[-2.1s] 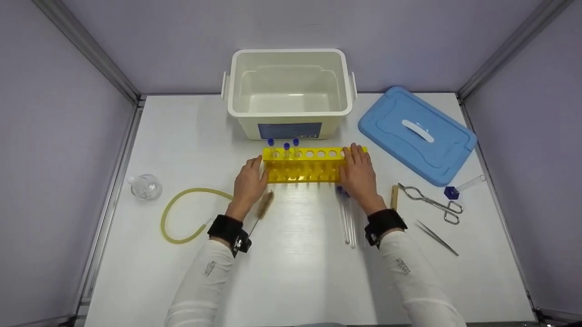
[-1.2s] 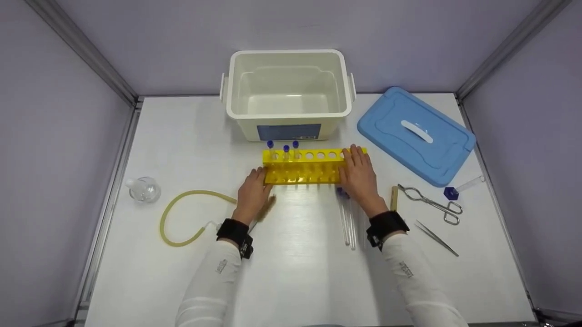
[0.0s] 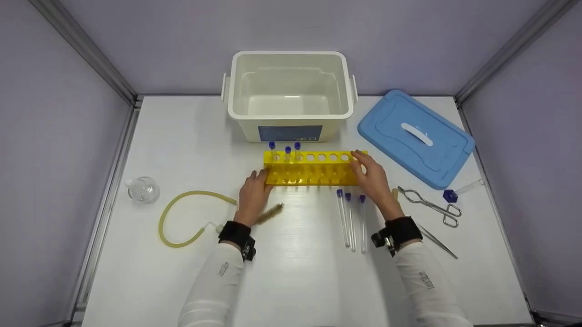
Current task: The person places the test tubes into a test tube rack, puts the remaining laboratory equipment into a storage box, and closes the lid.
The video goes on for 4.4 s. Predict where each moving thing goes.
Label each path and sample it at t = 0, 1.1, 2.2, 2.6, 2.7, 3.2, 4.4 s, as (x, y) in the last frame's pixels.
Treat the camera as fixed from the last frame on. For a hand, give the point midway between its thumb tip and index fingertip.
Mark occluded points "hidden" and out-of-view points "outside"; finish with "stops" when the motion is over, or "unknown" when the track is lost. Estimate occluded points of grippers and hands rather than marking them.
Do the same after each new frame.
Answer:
test tube with blue cap: (363, 223) (364, 224) (362, 187) (354, 174) (351, 169) (338, 149) hidden
right hand: (351, 156) (362, 200) (360, 170) (356, 157) (355, 153) (343, 139) unknown

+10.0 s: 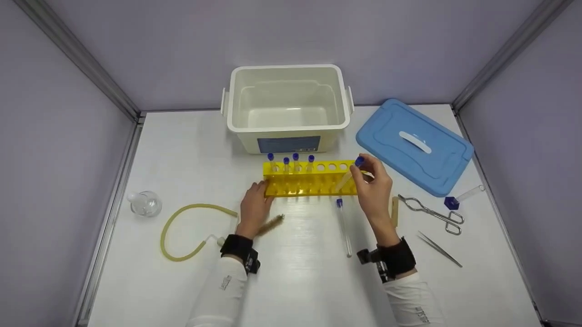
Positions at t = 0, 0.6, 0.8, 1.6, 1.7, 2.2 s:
test tube with blue cap: (347, 176) (341, 164) (341, 161) (328, 162) (327, 163) hidden
right hand: (355, 160) (351, 156) (349, 153) (332, 151) (331, 152) unknown

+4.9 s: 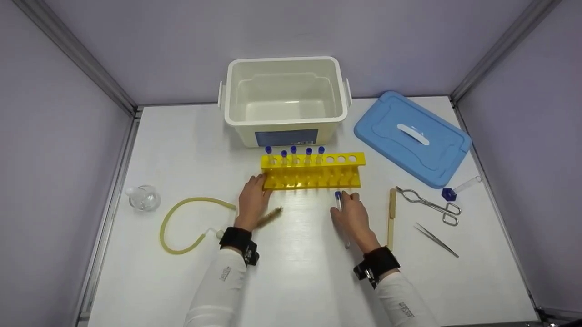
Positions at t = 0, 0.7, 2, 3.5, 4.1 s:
test tube with blue cap: (343, 220) (342, 219) (342, 202) (340, 148) hidden
right hand: (338, 198) (338, 200) (340, 182) (343, 138) unknown

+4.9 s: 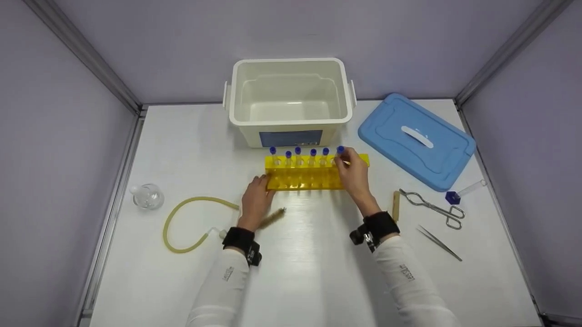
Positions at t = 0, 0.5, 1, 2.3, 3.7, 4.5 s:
yellow test tube rack: (316, 172) (316, 172) (316, 172) (313, 172) (277, 168) (258, 169)
test tube with blue cap: (312, 164) (312, 164) (312, 164) (310, 164) (272, 159) (250, 160)
test tube with blue cap: (323, 163) (323, 163) (323, 163) (321, 163) (283, 159) (261, 160)
test tube with blue cap: (336, 161) (336, 161) (335, 162) (334, 163) (294, 158) (273, 160)
left hand: (275, 180) (275, 180) (274, 181) (261, 182) (247, 178) (263, 171)
right hand: (337, 154) (337, 154) (349, 155) (358, 168) (320, 166) (302, 169)

